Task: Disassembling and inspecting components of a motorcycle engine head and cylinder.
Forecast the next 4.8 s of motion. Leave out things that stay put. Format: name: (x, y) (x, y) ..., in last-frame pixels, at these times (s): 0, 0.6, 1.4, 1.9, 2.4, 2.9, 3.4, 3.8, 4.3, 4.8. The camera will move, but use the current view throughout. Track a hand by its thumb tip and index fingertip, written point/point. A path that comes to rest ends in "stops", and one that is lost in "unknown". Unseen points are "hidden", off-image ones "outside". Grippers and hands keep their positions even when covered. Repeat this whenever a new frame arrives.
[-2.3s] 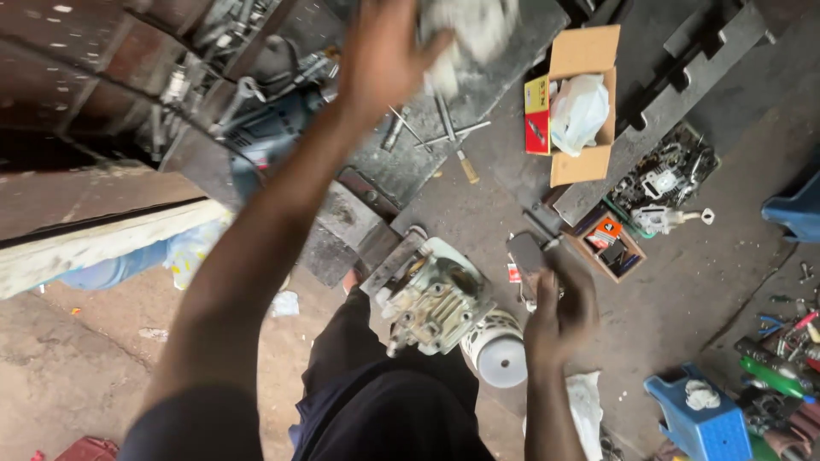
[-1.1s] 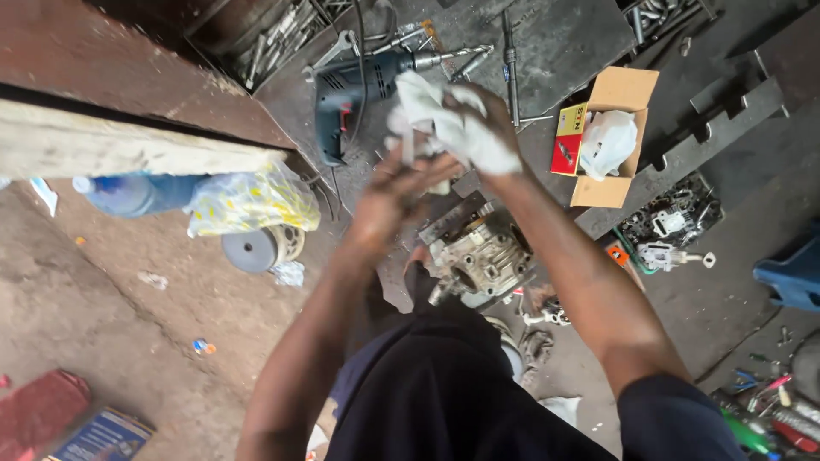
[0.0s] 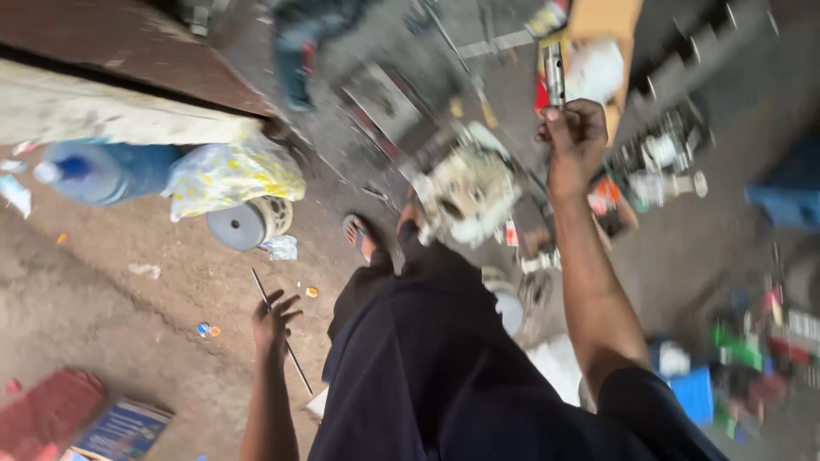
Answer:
thin steel rod: (282, 333) (279, 305) (324, 323) (486, 242) (482, 245) stops
tubular steel socket wrench: (555, 79) (518, 234) (515, 226) (517, 240) (520, 244) (516, 235) (524, 241) (521, 238) (517, 236) (516, 232)
left hand: (280, 308)/(280, 294) (293, 280)/(297, 267) (335, 290)/(335, 278) (506, 238)/(514, 216) (508, 238)/(518, 217) (503, 240)/(515, 222) (503, 237)/(513, 217) stops
right hand: (542, 117)/(559, 110) (519, 248)/(528, 235) (528, 227)/(537, 249) (530, 219)/(523, 243) (517, 247)/(535, 242) (524, 236)/(524, 262) (520, 247)/(534, 241) (522, 233)/(524, 259) (520, 233)/(522, 260) (528, 224)/(523, 254)

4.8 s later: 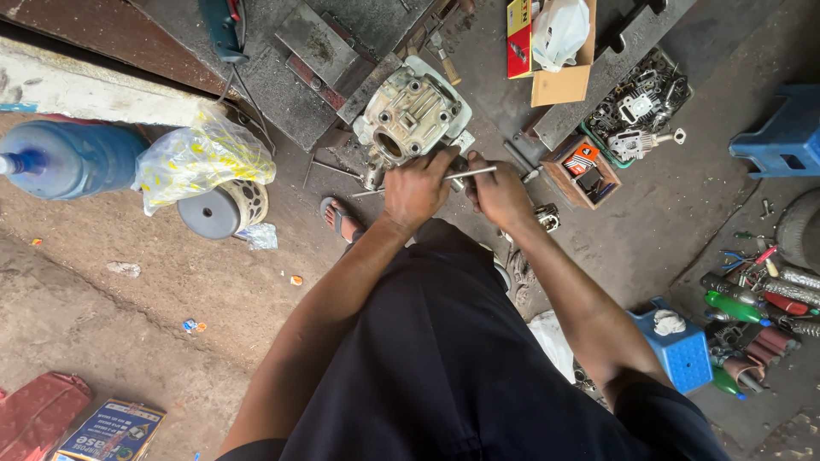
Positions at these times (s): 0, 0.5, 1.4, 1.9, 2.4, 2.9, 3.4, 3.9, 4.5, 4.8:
left hand: (446, 169)/(454, 146) (445, 172)/(454, 149) (446, 172)/(456, 159) (448, 169)/(453, 149) (440, 171)/(455, 147) (451, 171)/(448, 162) (442, 174)/(456, 144) stops
right hand: (472, 155)/(473, 190) (460, 173)/(466, 197) (461, 187)/(474, 183) (460, 177)/(480, 178) (458, 175)/(474, 178) (473, 160)/(475, 194) (460, 177)/(482, 166) (463, 165)/(475, 197) (477, 152)/(476, 188) (459, 169)/(482, 171)

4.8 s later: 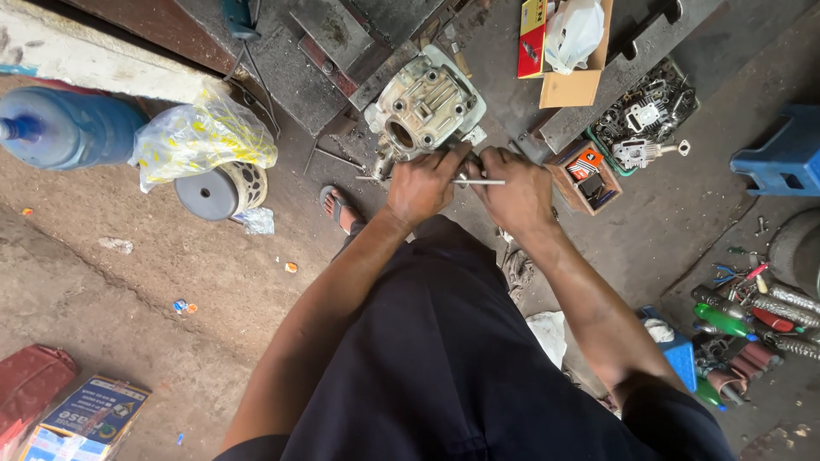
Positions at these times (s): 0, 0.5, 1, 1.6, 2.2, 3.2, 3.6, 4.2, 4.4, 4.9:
thin steel rod: (430, 179) (431, 178) (431, 177) (392, 205) (286, 277) (281, 272) (275, 273) (287, 261) stops
tubular steel socket wrench: (473, 163) (476, 163) (470, 166) (463, 152) (460, 146) (451, 146) (450, 141) (451, 140) (455, 142) (446, 140)
left hand: (450, 170)/(468, 141) (451, 169)/(468, 139) (452, 167)/(466, 142) (427, 184)/(424, 171) (300, 265)/(296, 270) (295, 256)/(291, 258) (291, 261)/(287, 263) (303, 249)/(298, 253) stops
right hand: (468, 165)/(490, 168) (472, 163)/(486, 177) (475, 159)/(474, 188) (478, 155)/(477, 187) (460, 165)/(468, 140) (453, 156)/(450, 179) (450, 152)/(469, 150) (451, 147)/(463, 152) (453, 142)/(457, 172) (459, 157)/(463, 156)

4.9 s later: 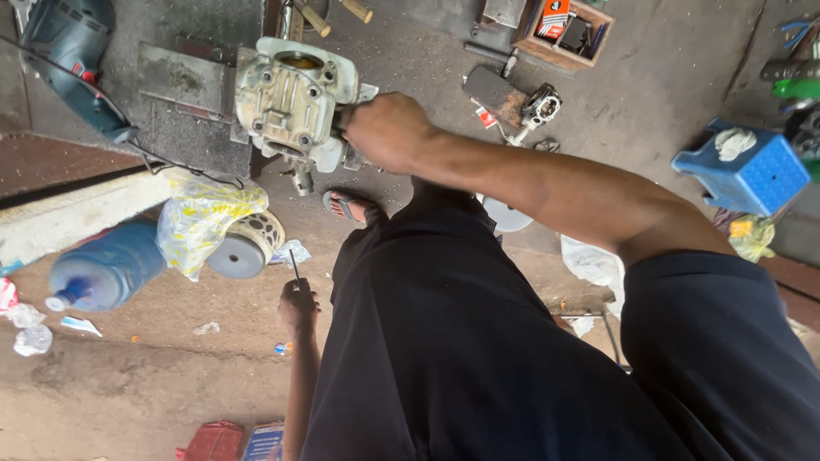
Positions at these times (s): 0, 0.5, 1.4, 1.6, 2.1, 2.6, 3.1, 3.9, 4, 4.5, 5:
thin steel rod: (300, 295) (309, 302) (314, 305) (295, 292) (312, 305) (311, 309) (296, 311) (302, 312) (304, 312) (290, 308) (302, 300)
tubular steel socket wrench: (345, 120) (348, 122) (358, 116) (354, 118) (349, 124) (364, 116) (383, 164) (381, 162) (382, 141) (352, 118) (348, 120)
left hand: (304, 279)/(307, 282) (312, 287)/(315, 289) (314, 292)/(315, 292) (295, 277)/(299, 280) (311, 290)/(313, 291) (312, 299)/(315, 300) (297, 298)/(299, 299) (303, 300)/(306, 301) (304, 301)/(307, 302) (293, 295)/(295, 297) (305, 288)/(306, 288)
right hand: (367, 128)/(373, 124) (351, 141)/(360, 118) (358, 105)/(366, 118) (346, 128)/(366, 116) (341, 137)/(364, 127) (353, 115)/(375, 137) (386, 182)/(373, 158) (374, 176)/(364, 157) (373, 153)/(372, 134) (350, 132)/(358, 110) (347, 134)/(362, 109)

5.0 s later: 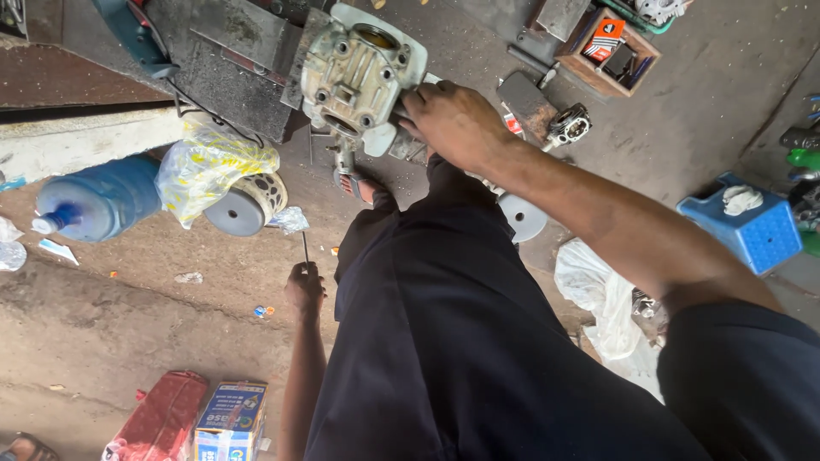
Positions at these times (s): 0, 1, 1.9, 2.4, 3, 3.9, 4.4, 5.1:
thin steel rod: (307, 275) (378, 209) (414, 209) (405, 208) (299, 241) (302, 182) (361, 153) (360, 157)
tubular steel socket wrench: (407, 110) (415, 113) (419, 119) (425, 116) (416, 124) (424, 114) (416, 125) (415, 126)
left hand: (313, 264)/(313, 265) (409, 208)/(409, 194) (453, 216)/(453, 206) (457, 216)/(457, 202) (318, 228)/(316, 219) (319, 179)/(316, 168) (338, 129)/(367, 121) (341, 128)/(370, 120)
right hand: (403, 125)/(424, 102) (400, 125)/(423, 117) (407, 131)/(429, 124) (415, 114)/(414, 124) (411, 135)/(438, 122) (416, 118)/(432, 112) (406, 132)/(428, 130) (410, 140)/(434, 129)

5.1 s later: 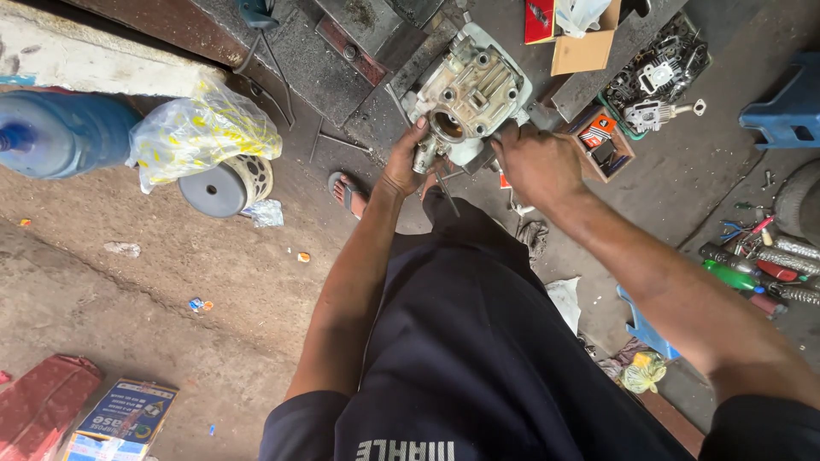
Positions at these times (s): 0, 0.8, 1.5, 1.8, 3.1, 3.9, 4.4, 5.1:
thin steel rod: (424, 152) (419, 156) (397, 159) (387, 171) (401, 157) (569, 204) (605, 113) outside
tubular steel socket wrench: (502, 136) (500, 139) (505, 137) (564, 189) outside (594, 182) (577, 200) (520, 122)
left hand: (421, 119)/(442, 122) (425, 121)/(443, 125) (413, 117)/(405, 123) (376, 140)/(380, 139) (418, 126)/(408, 123) (618, 203)/(572, 216) (586, 190)/(571, 207) (525, 111)/(511, 137)
right hand: (495, 147)/(519, 143) (491, 144)/(516, 139) (495, 145)/(516, 147) (560, 195)/(557, 190) (590, 26)/outside (615, 167)/(576, 163) (619, 120)/(573, 118) outside

